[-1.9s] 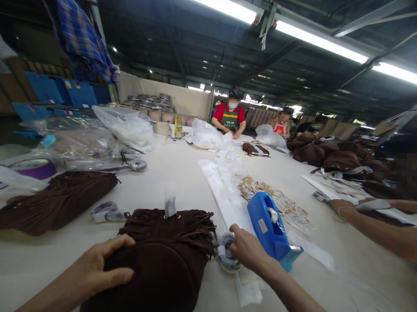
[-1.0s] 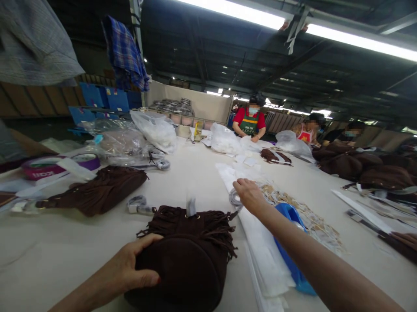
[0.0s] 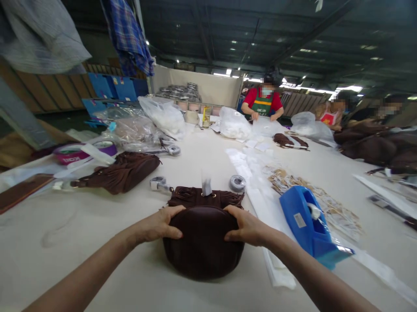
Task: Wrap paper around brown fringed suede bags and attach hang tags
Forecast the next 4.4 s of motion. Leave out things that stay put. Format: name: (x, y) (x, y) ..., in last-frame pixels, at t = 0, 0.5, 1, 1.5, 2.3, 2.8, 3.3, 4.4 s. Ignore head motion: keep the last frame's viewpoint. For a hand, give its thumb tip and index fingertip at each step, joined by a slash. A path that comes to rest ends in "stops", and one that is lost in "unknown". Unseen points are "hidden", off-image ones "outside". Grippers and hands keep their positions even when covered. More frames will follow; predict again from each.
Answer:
brown fringed suede bag: (204, 232) (200, 231) (202, 229) (203, 223) (206, 221) (205, 221) (207, 219) (199, 225)
left hand: (179, 238)/(186, 223) (172, 233)/(184, 234) (171, 235)/(179, 237) (168, 235)/(171, 240) (160, 232)/(165, 218) (165, 227)/(161, 225) (164, 229)/(167, 222) (156, 239)/(156, 239)
right hand: (227, 240)/(220, 219) (231, 239)/(223, 239) (235, 240)/(227, 246) (228, 241)/(227, 249) (239, 242)/(233, 243) unknown

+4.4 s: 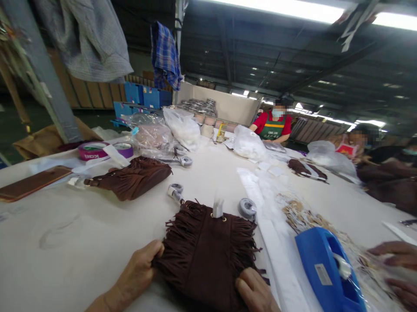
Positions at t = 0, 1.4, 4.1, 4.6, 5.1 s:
brown fringed suede bag: (207, 256) (215, 256) (208, 246) (208, 246) (212, 247)
left hand: (159, 261)/(159, 262) (198, 278)/(228, 269) (186, 203)/(182, 203) (193, 209)/(193, 208) (186, 248)/(193, 226)
right hand: (237, 296)/(241, 299) (296, 305)/(285, 296) unknown

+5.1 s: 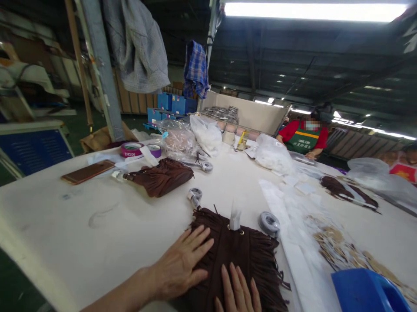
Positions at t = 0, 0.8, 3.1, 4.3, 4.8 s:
brown fringed suede bag: (228, 260) (223, 273) hidden hidden (236, 227)
left hand: (201, 255)/(209, 234) (191, 258)/(187, 257) unknown

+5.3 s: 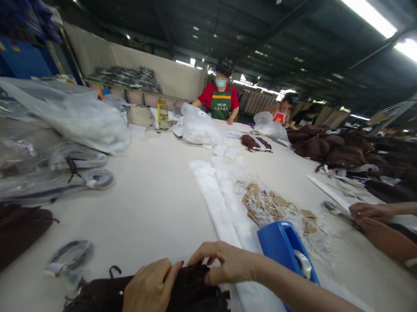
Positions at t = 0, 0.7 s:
brown fringed suede bag: (153, 293) outside
left hand: (177, 263)/(167, 283) (170, 258)/(168, 273)
right hand: (204, 280)/(185, 267) (193, 282)/(184, 281)

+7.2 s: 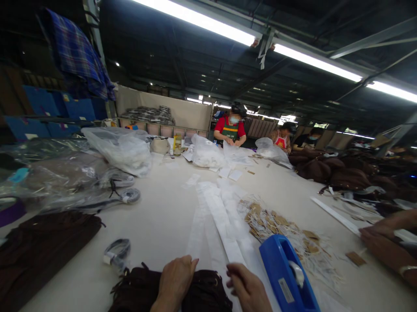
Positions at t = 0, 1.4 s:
left hand: (194, 258)/(190, 270) (193, 247)/(192, 251)

